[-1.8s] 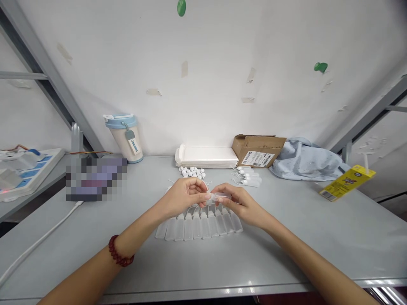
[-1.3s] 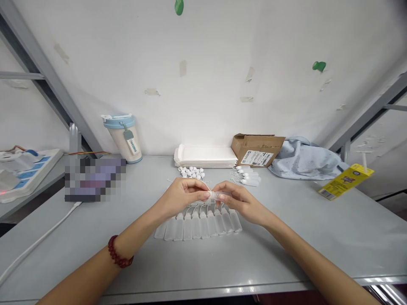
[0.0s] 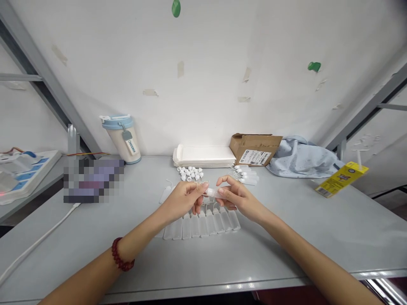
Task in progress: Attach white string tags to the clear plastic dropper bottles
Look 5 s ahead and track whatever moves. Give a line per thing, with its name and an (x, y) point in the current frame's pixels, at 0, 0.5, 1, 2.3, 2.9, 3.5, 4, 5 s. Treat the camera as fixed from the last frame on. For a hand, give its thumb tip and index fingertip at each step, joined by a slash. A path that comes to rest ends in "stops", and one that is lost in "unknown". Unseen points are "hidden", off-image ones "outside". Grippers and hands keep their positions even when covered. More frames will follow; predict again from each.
clear plastic dropper bottle: (215, 193) (216, 193) (215, 193) (214, 194) (216, 193) (218, 197) (238, 178) (252, 183)
left hand: (211, 186)/(201, 204) (212, 195)/(213, 194) (210, 184)/(206, 201) (211, 196)/(215, 196) (213, 191)/(206, 206) (213, 202)/(210, 207) (189, 178)/(194, 180) (196, 186)/(196, 184)
right hand: (219, 188)/(219, 187) (219, 187)/(219, 188) (213, 197)/(217, 189) (217, 195)/(221, 192) (216, 193)/(211, 194) (217, 191)/(228, 204) (234, 174)/(233, 173) (254, 186)/(253, 182)

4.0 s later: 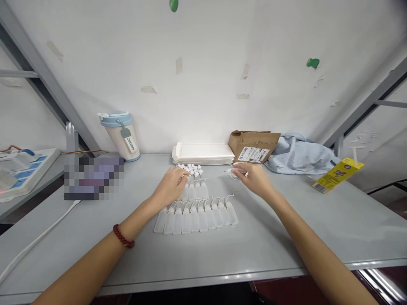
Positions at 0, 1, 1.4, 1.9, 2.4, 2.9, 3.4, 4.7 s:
clear plastic dropper bottle: (237, 174) (250, 180) stops
clear plastic dropper bottle: (205, 191) (205, 191) (205, 191) (205, 191) (207, 190) (212, 184) (209, 184) (212, 188)
small white cap: hidden hidden hidden hidden hidden (193, 171) (199, 172) (203, 175)
left hand: (189, 175)/(193, 177) (195, 182)/(195, 181) (197, 182)/(196, 180) (199, 181)/(196, 182) (196, 175)/(196, 175) (194, 170)/(196, 172) (200, 172)/(200, 173) (206, 179)/(208, 180)
right hand: (233, 171)/(232, 170) (253, 183)/(252, 178) (227, 180)/(223, 179) (212, 194)/(202, 192) (213, 189)/(206, 193) (214, 188)/(210, 188) (212, 191)/(216, 193) (217, 189)/(221, 189)

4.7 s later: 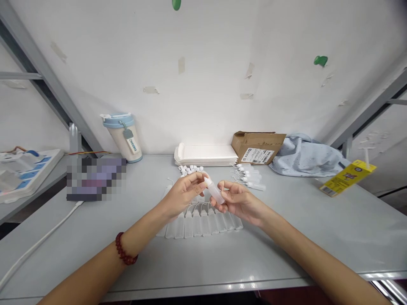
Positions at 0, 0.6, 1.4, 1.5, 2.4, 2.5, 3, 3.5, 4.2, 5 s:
small white cap: (205, 178) (206, 181) (207, 180) (207, 181) (210, 187) (210, 187) (211, 190) (211, 193) stops
left hand: (208, 182)/(211, 183) (210, 184)/(212, 185) (209, 186)/(212, 179) (209, 186)/(212, 180) (212, 188)/(212, 198) (211, 189)/(213, 194) (214, 189)/(215, 202) (215, 193)/(210, 207) (214, 198)/(212, 203) (216, 192)/(211, 211)
right hand: (221, 193)/(225, 193) (221, 193)/(225, 194) (221, 193)/(225, 193) (221, 192)/(224, 193) (223, 184)/(221, 186) (224, 183)/(222, 187) (225, 184)/(222, 185) (223, 185)/(221, 189) (222, 182)/(225, 194) (221, 186)/(224, 200)

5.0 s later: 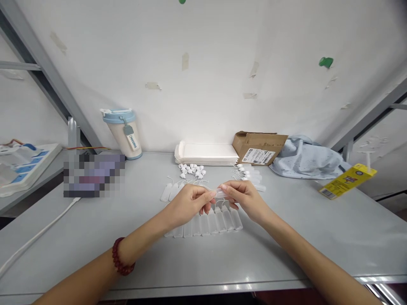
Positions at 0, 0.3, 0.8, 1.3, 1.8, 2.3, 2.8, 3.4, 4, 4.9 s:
clear plastic dropper bottle: (220, 194) (221, 193) (241, 172) (252, 168) (253, 170) hidden hidden hidden hidden hidden
clear plastic dropper bottle: (237, 219) (237, 219) (237, 219) (237, 219) (237, 219) (237, 219) (237, 218) (233, 192) (220, 198) (224, 194)
small white cap: (214, 195) (214, 194) (234, 170) (243, 166) (245, 167) hidden hidden hidden hidden hidden
small white cap: hidden hidden hidden hidden hidden hidden (189, 175) (196, 178) (209, 187) (213, 188)
left hand: (216, 192)/(211, 210) (215, 196)/(206, 211) (184, 173)/(188, 172) (182, 176)/(189, 177) (178, 178)/(186, 178) (179, 176)/(185, 175) (190, 176)/(194, 170) (197, 178)/(199, 172) (211, 188)/(212, 181) (214, 189)/(214, 186)
right hand: (222, 185)/(224, 200) (223, 184)/(228, 200) (239, 167)/(238, 176) (252, 167)/(250, 165) (253, 171)/(249, 168) (245, 181)/(245, 184) (235, 217)/(253, 224) (229, 191)/(238, 201) (218, 199)/(220, 211) (222, 186)/(219, 201)

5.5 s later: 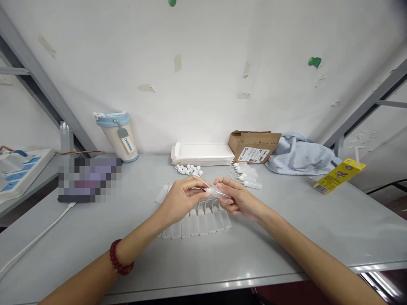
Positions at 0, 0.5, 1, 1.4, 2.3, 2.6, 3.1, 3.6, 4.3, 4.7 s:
small white cap: (209, 190) (209, 193) (208, 194) (204, 187) (206, 188) (206, 188) (207, 190) (207, 187) (211, 198) (212, 199)
left hand: (211, 193)/(213, 191) (212, 195)/(214, 194) (215, 198)/(215, 201) (209, 187)/(207, 195) (208, 191)/(207, 194) (210, 189)/(206, 201) (212, 192)/(206, 201) (211, 185)/(209, 203) (212, 202)/(201, 213) (213, 204)/(203, 209)
right hand: (218, 183)/(219, 189) (217, 184)/(219, 190) (217, 185)/(219, 192) (218, 186)/(217, 184) (221, 179)/(226, 191) (218, 186)/(217, 184) (220, 185)/(218, 188) (221, 184)/(221, 187) (218, 183)/(227, 193) (217, 186)/(230, 194)

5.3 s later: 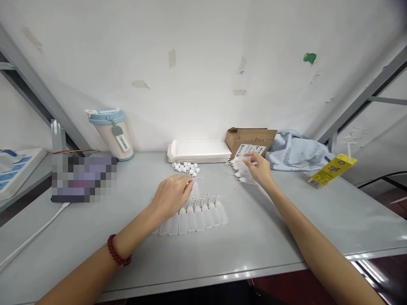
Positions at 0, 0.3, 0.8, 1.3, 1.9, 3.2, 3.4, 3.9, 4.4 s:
clear plastic dropper bottle: (221, 213) (221, 213) (221, 213) (222, 213) (222, 214) (213, 186) (211, 191) (211, 187) (211, 185)
left hand: (191, 181)/(189, 191) (187, 180)/(188, 187) (177, 175)/(182, 176) (168, 170)/(175, 169) (176, 173)/(184, 170) (202, 183)/(200, 181) (204, 186)/(208, 182) (201, 183)/(206, 184) (203, 183)/(205, 185)
right hand: (245, 159)/(244, 157) (246, 161)/(241, 159) (228, 182)/(228, 185) (228, 212)/(240, 219) (224, 213)/(238, 219) (212, 190)/(219, 195) (209, 194)/(215, 196) (210, 192)/(210, 187) (213, 188)/(211, 183)

